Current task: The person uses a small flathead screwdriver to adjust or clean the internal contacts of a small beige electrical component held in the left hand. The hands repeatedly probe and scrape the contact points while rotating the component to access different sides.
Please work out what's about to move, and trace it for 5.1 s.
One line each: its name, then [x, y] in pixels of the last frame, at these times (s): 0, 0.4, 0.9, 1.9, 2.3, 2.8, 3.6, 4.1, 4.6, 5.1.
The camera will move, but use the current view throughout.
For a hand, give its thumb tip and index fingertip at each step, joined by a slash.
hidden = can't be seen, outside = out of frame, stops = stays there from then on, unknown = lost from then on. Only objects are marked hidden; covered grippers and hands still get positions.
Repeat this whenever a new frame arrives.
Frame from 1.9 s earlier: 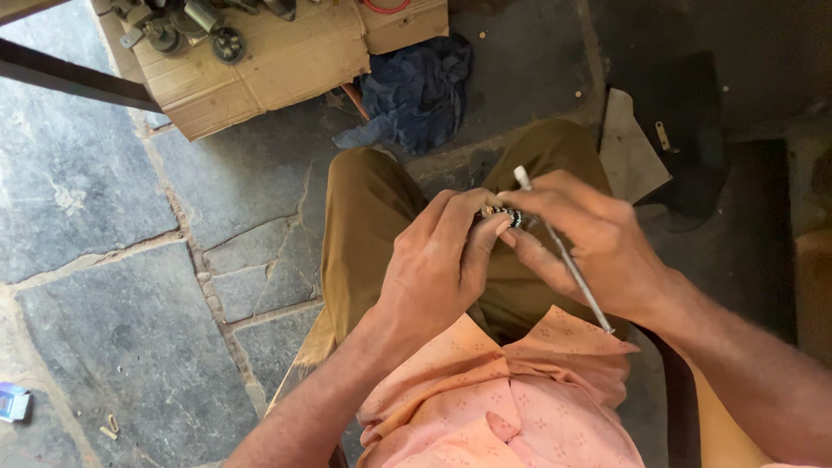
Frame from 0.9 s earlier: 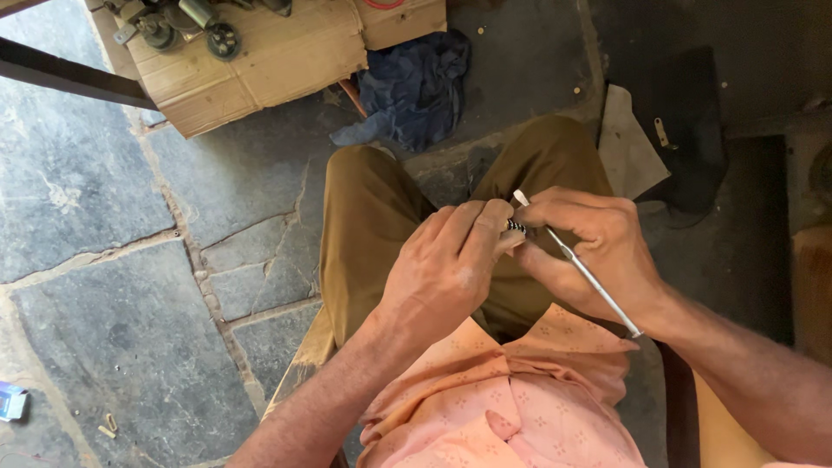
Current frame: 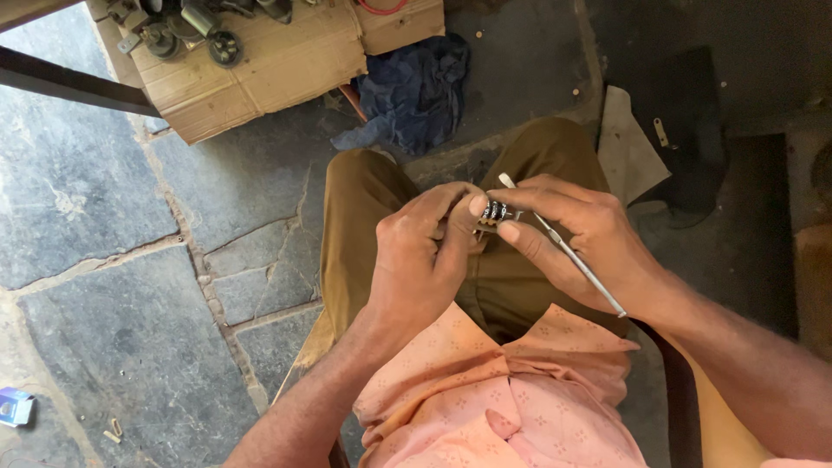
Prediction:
small beige component with black numbered wheels: [494, 213] [498, 216] [517, 385] [509, 388] [481, 220] [464, 205] [475, 205] [478, 200] [474, 198] [471, 200]
thin metal flathead screwdriver: [563, 246] [564, 248] [566, 410] [540, 416] [525, 235] [535, 225] [553, 218] [552, 212] [545, 216] [545, 216]
left hand: [479, 198]/[480, 196] [479, 213]/[480, 208] [510, 388]/[511, 374] [501, 388]/[500, 387] [466, 210]/[467, 210] [450, 187]/[455, 189] [463, 194]/[459, 179] [462, 190]/[458, 179] [458, 187]/[454, 176] [455, 183]/[453, 180]
right hand: [504, 232]/[491, 195] [512, 232]/[498, 202] [528, 403]/[521, 390] [513, 399]/[514, 384] [480, 235]/[473, 216] [482, 224]/[476, 195] [489, 210]/[474, 200] [481, 223]/[478, 188] stops

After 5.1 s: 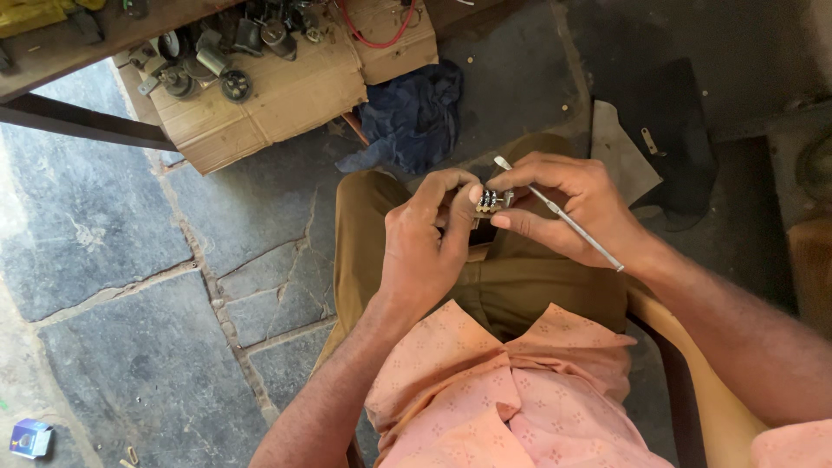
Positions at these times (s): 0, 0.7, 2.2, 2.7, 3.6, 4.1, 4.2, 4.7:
small beige component with black numbered wheels: [490, 202] [509, 276] [471, 240] [466, 227] [472, 223] [476, 225] [473, 226] [469, 222]
thin metal flathead screwdriver: [559, 213] [568, 291] [579, 304] [555, 310] [550, 310] [545, 300] [542, 299] [550, 299]
left hand: [476, 187]/[473, 184] [493, 278]/[493, 259] [443, 196]/[488, 208] [440, 190]/[477, 191] [453, 195]/[477, 184] [458, 200]/[483, 184] [456, 201]/[482, 186] [446, 199]/[476, 184]
right hand: [500, 223]/[492, 187] [514, 290]/[509, 270] [538, 282]/[533, 251] [519, 286]/[515, 278] [515, 290]/[511, 279] [506, 284]/[505, 272] [504, 283]/[502, 271] [508, 283]/[507, 267]

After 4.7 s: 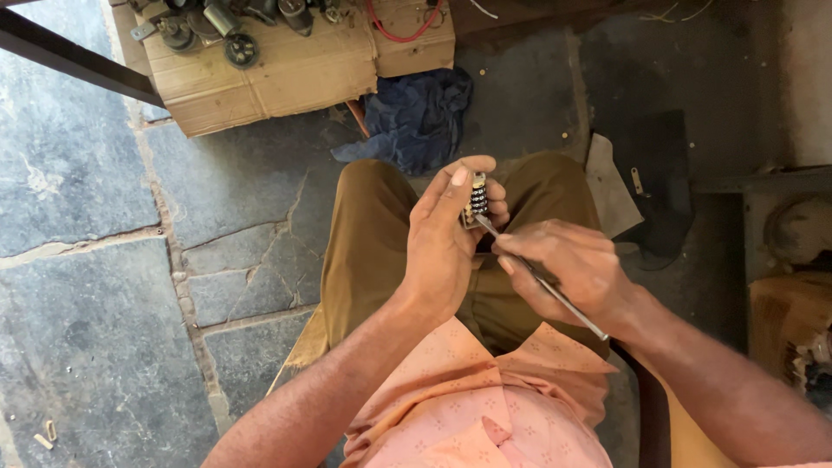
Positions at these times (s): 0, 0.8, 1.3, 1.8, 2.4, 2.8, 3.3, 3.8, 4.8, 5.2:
thin metal flathead screwdriver: [541, 278] [534, 278] [523, 282] [545, 289] [538, 281] [540, 278] [538, 282] [541, 272] [567, 252] [538, 269]
left hand: [459, 174]/[487, 166] [469, 183]/[492, 177] [456, 183]/[484, 178] [449, 173]/[489, 173] [452, 171]/[498, 167] [456, 180]/[495, 174] [453, 177]/[498, 173] [458, 180]/[500, 174] [450, 171]/[503, 169] [456, 172]/[505, 164]
right hand: [503, 261]/[507, 244] [496, 262]/[496, 245] [492, 262]/[492, 250] [509, 261]/[511, 251] [504, 257]/[506, 240] [505, 260]/[505, 241] [507, 260]/[505, 243] [510, 251]/[511, 232] [533, 232]/[525, 208] [514, 246]/[517, 230]

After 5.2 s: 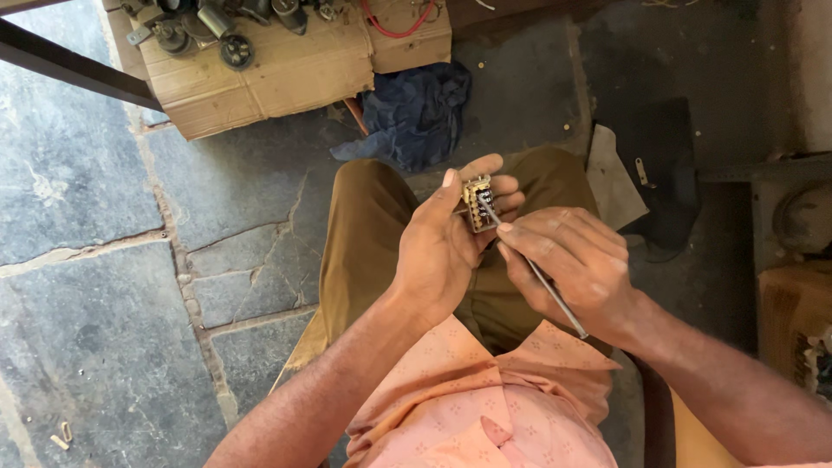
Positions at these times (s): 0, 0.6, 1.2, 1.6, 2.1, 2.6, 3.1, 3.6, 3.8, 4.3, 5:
small beige component with black numbered wheels: [481, 204] [478, 209] [475, 209] [466, 207] [469, 206] [471, 206] [465, 208] [471, 204] [467, 205] stops
thin metal flathead screwdriver: [533, 268] [552, 256] [545, 258] [523, 259] [551, 256] [540, 255] [522, 260] [544, 253] [533, 256] [522, 257] [525, 263]
left hand: [448, 172]/[499, 162] [456, 171]/[502, 168] [451, 171]/[500, 173] [436, 169]/[488, 177] [441, 167]/[492, 173] [440, 167]/[492, 173] [432, 173]/[486, 178] [440, 164]/[492, 173] [438, 166]/[490, 173] [440, 171]/[484, 175] [433, 168]/[480, 176]
right hand: [509, 245]/[510, 229] [517, 232]/[524, 220] [514, 232]/[523, 220] [496, 242]/[506, 216] [521, 231]/[530, 219] [508, 239]/[517, 216] [506, 242]/[502, 219] [517, 231]/[518, 212] [507, 236]/[510, 215] [508, 239]/[500, 217] [509, 238]/[505, 222]

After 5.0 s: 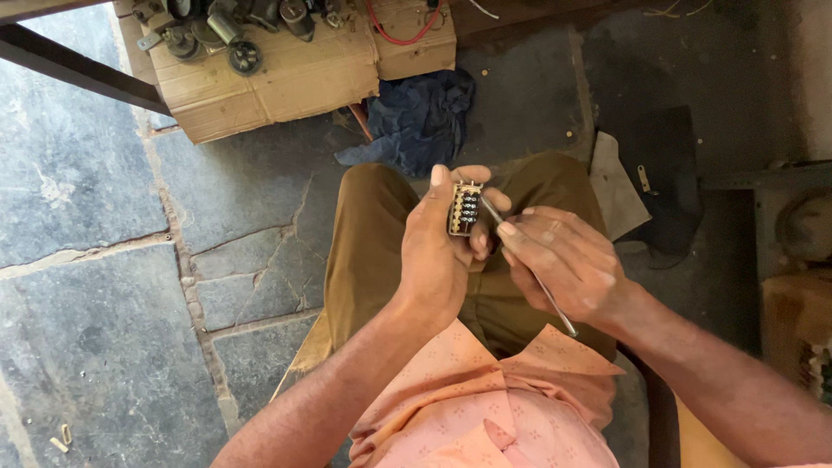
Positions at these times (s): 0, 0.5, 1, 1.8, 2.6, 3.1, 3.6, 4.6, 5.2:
small beige component with black numbered wheels: [464, 209] [469, 211] [472, 212] [472, 212] [477, 220] [469, 215] [474, 212] [477, 219] [474, 220]
thin metal flathead screwdriver: [526, 265] [531, 265] [530, 265] [520, 264] [533, 264] [531, 270] [574, 246] [534, 274] [520, 270]
right hand: [511, 241]/[507, 224] [512, 240]/[508, 224] [512, 243]/[506, 222] [511, 247]/[503, 220] [509, 244]/[519, 219] [506, 251]/[506, 233] [545, 225]/[548, 208] [510, 251]/[504, 233] [509, 255]/[496, 226]

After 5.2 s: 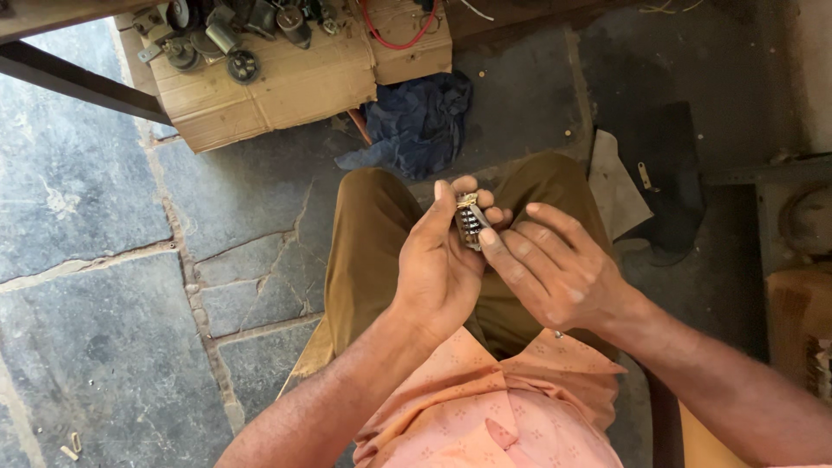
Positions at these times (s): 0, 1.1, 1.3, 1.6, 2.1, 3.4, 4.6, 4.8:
thin metal flathead screwdriver: [516, 270] [523, 275] [513, 272] [510, 266] [536, 242] [545, 274] [522, 274] [524, 273]
left hand: [434, 187]/[469, 187] [443, 186]/[472, 190] [439, 188]/[466, 194] [438, 187]/[466, 193] [447, 185]/[486, 177] [448, 184]/[474, 184] [458, 198]/[481, 202] [455, 192]/[478, 193]
right hand: [506, 256]/[492, 227] [508, 254]/[492, 229] [504, 257]/[483, 229] [506, 251]/[482, 230] [493, 250]/[516, 198] [514, 244]/[521, 223] [497, 255]/[488, 221] [487, 270]/[495, 220]

